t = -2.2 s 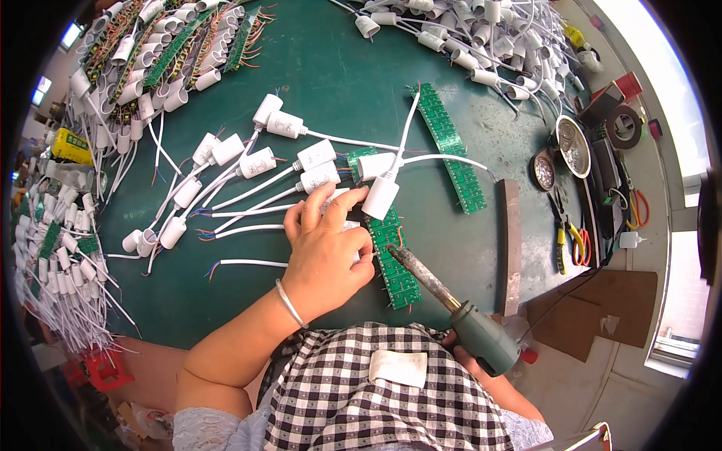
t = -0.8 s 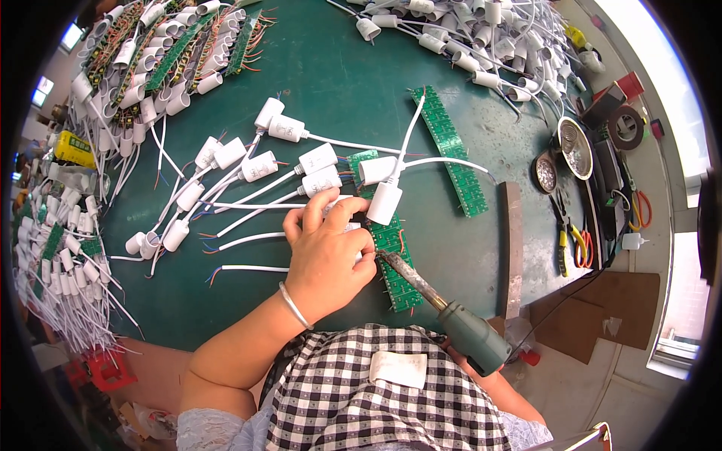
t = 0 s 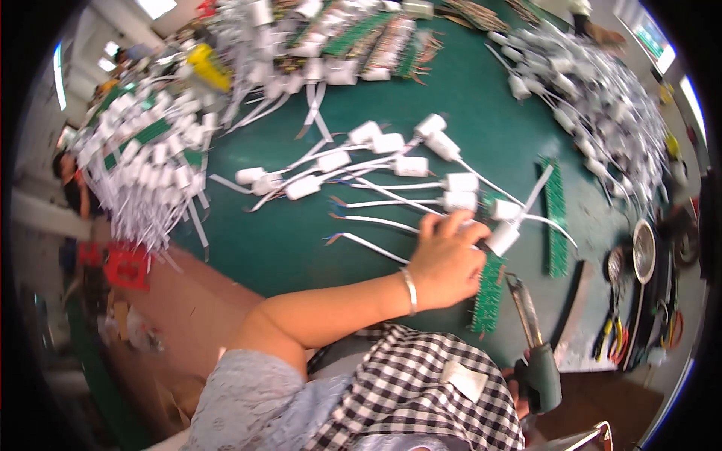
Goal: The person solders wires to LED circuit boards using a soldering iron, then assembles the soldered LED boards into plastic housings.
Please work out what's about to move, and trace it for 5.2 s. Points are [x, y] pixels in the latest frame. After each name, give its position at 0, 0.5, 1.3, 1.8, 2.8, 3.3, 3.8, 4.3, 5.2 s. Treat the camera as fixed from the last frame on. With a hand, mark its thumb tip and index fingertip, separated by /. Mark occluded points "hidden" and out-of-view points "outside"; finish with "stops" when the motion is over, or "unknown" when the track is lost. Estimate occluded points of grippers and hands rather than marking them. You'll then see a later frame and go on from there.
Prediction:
green soldering gun: [540, 363] [552, 355] [547, 354] [539, 366] [565, 302] [576, 357] [515, 383] [505, 378] [508, 377]
white plastic housing with cable: [452, 259] [450, 268] [450, 268] [450, 268] [450, 268] [473, 255] [474, 258] stops
white plastic housing with cable: [266, 184] [266, 184] [164, 142] [418, 301] [402, 304] hidden hidden hidden hidden
left hand: [472, 276]/[469, 272] [405, 219]/[410, 199] [162, 149]/[158, 131] [425, 309]/[432, 288] [415, 301]/[416, 296] [457, 288]/[458, 282] stops
right hand: [482, 365]/[489, 339] [496, 354]/[502, 329] [519, 375]/[533, 349] [509, 388]/[528, 355] [542, 336]/[538, 292] [551, 379]/[550, 337] [488, 396]/[503, 373] [482, 394]/[496, 373] [483, 389]/[493, 373]

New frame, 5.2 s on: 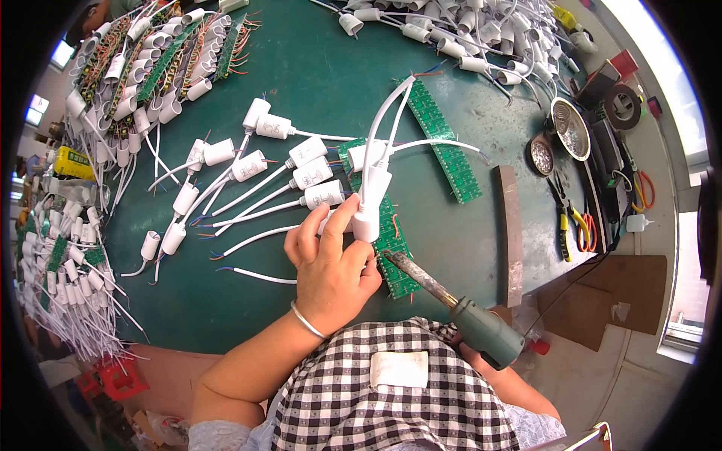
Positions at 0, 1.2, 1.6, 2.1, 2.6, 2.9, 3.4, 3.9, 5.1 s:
green soldering gun: [474, 321] [520, 296] [539, 262] [543, 269] [548, 280] [531, 287] [444, 263] [443, 272] [468, 263]
white plastic housing with cable: [365, 224] [374, 220] [378, 211] [364, 221] stops
white plastic housing with cable: [150, 245] [150, 245] [150, 245] [150, 245] [156, 242] [304, 306] [358, 317] [384, 326] [387, 315]
left hand: [364, 261]/[361, 260] [375, 261]/[368, 259] [385, 249]/[377, 238] [280, 243]/[266, 226] [164, 246]/[149, 233] [308, 316]/[300, 290] [382, 323]/[379, 312] [395, 329]/[401, 319] [393, 318]/[394, 311]
right hand: [453, 344]/[455, 323] [491, 330]/[492, 292] [497, 295]/[500, 262] [501, 280]/[501, 249] [522, 309]/[515, 278] [497, 325]/[486, 301] [410, 329]/[411, 293] [404, 332]/[405, 311] [415, 319]/[420, 297]

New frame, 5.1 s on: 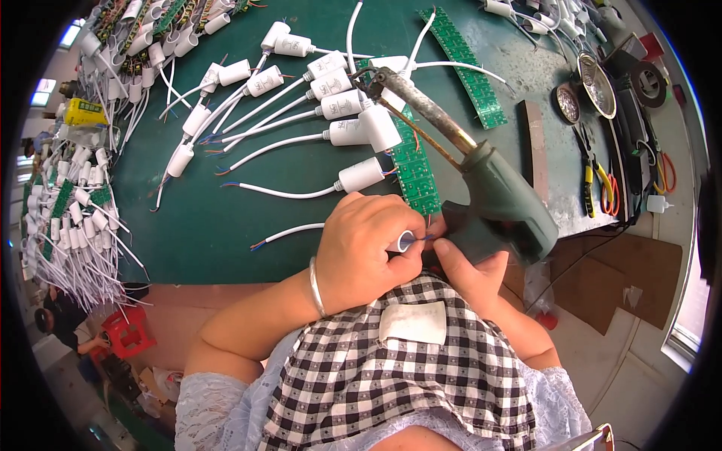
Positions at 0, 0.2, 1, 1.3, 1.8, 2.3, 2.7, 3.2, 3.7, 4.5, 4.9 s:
green soldering gun: [494, 185] [503, 181] [567, 217] [519, 283] [504, 283] [502, 283] [546, 254] [504, 176] [513, 174] [514, 177] [541, 216]
white plastic housing with cable: [403, 240] [367, 229] [377, 193] hidden hidden hidden hidden hidden [430, 232] hidden hidden
left hand: [409, 243]/[411, 233] [382, 233]/[378, 227] [385, 190]/[383, 189] [385, 199]/[380, 197] [383, 197]/[380, 195] unknown
right hand: [434, 245]/[440, 219] [441, 239]/[444, 213] [510, 258]/[528, 202] [490, 304]/[492, 264] [476, 301]/[479, 271] [475, 300]/[475, 280] [516, 277]/[508, 243] [452, 233]/[461, 202] [457, 217]/[479, 178] [457, 220]/[482, 177] [493, 251]/[500, 212]

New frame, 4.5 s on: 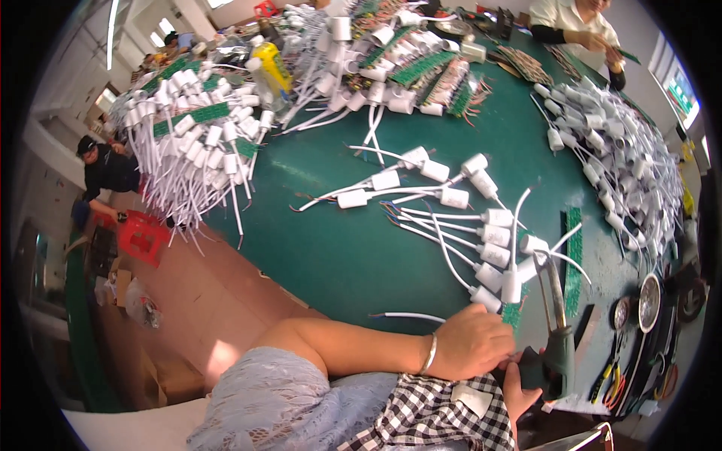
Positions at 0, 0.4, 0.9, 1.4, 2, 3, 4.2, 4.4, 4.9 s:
green soldering gun: [560, 352] [563, 384] [518, 420] [514, 415] [520, 420] [514, 413] [523, 417] [538, 415] [564, 359]
left hand: [499, 359]/[503, 352] [479, 324]/[485, 320] [474, 329]/[476, 327] [477, 330]/[478, 327] unknown
right hand: [509, 365]/[539, 343] [522, 394]/[539, 372] [497, 432]/[504, 412] [495, 425]/[501, 410] [493, 428]/[499, 412] [496, 424]/[501, 408] [500, 426]/[506, 407] [511, 427]/[519, 397] [546, 387]/[533, 356]

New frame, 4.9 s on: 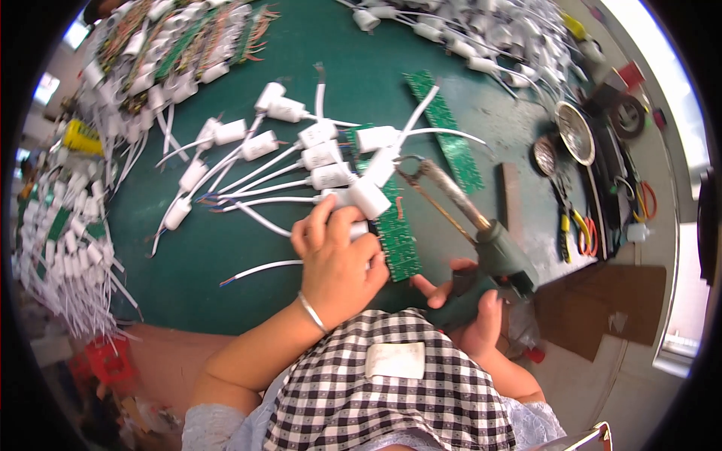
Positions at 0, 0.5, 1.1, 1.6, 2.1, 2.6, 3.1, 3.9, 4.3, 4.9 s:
green soldering gun: [499, 248] [530, 256] [524, 265] [517, 296] [502, 320] [486, 325] [480, 326] [493, 326] [487, 327] [476, 327]
white plastic housing with cable: [177, 213] [177, 213] [69, 271] [349, 266] [347, 263] hidden hidden hidden hidden hidden
left hand: [375, 258]/[369, 255] [271, 214]/[248, 188] [71, 285]/[60, 250] [366, 278]/[371, 272] [363, 276]/[364, 269] [370, 270]/[373, 266] unknown
right hand: [493, 293]/[460, 259] [528, 290]/[493, 259] [516, 305]/[499, 269] [510, 333]/[484, 293] [489, 347]/[481, 313] [474, 350]/[469, 321] [465, 348]/[464, 333] [479, 346]/[472, 321] [470, 347]/[465, 330] [457, 353]/[461, 326]

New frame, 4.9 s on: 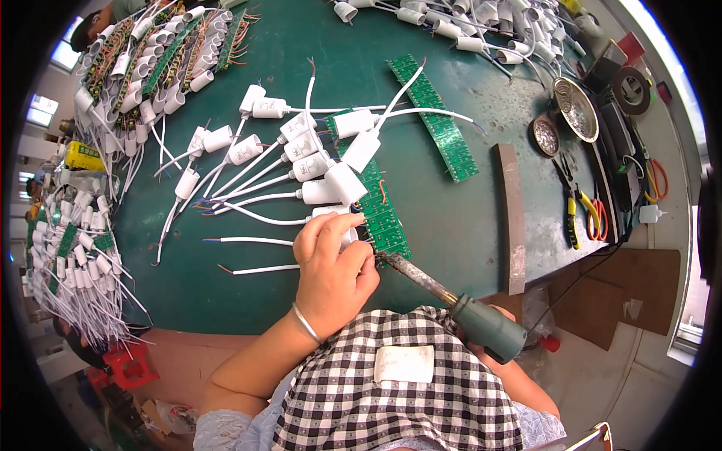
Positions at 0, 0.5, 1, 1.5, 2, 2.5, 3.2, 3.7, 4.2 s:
green soldering gun: [477, 319] [510, 305] [538, 282] [555, 271] [563, 266] [584, 238] [558, 209] [564, 204] [538, 174]
green circuit board strip: [373, 194] [373, 194] [373, 194] [292, 258] [284, 245] [66, 256] [43, 308] hidden [112, 28]
white plastic housing with cable: [345, 184] [345, 184] [345, 184] [270, 241] [262, 230] hidden hidden hidden hidden
white plastic housing with cable: [331, 214] [331, 214] [331, 214] [243, 253] [238, 252] [120, 290] hidden hidden hidden
white plastic housing with cable: [347, 237] [347, 237] hidden hidden hidden [137, 318] hidden hidden hidden
white plastic housing with cable: [246, 150] [246, 150] [246, 150] [246, 150] [246, 150] [263, 190] [286, 186] stops
right hand: [457, 348]/[461, 318] [492, 334]/[481, 297] [523, 314]/[509, 284] [545, 298]/[530, 271] [555, 289]/[539, 265] [518, 275]/[561, 244] [536, 250]/[518, 224] [524, 249]/[524, 224] [500, 214]/[524, 192]

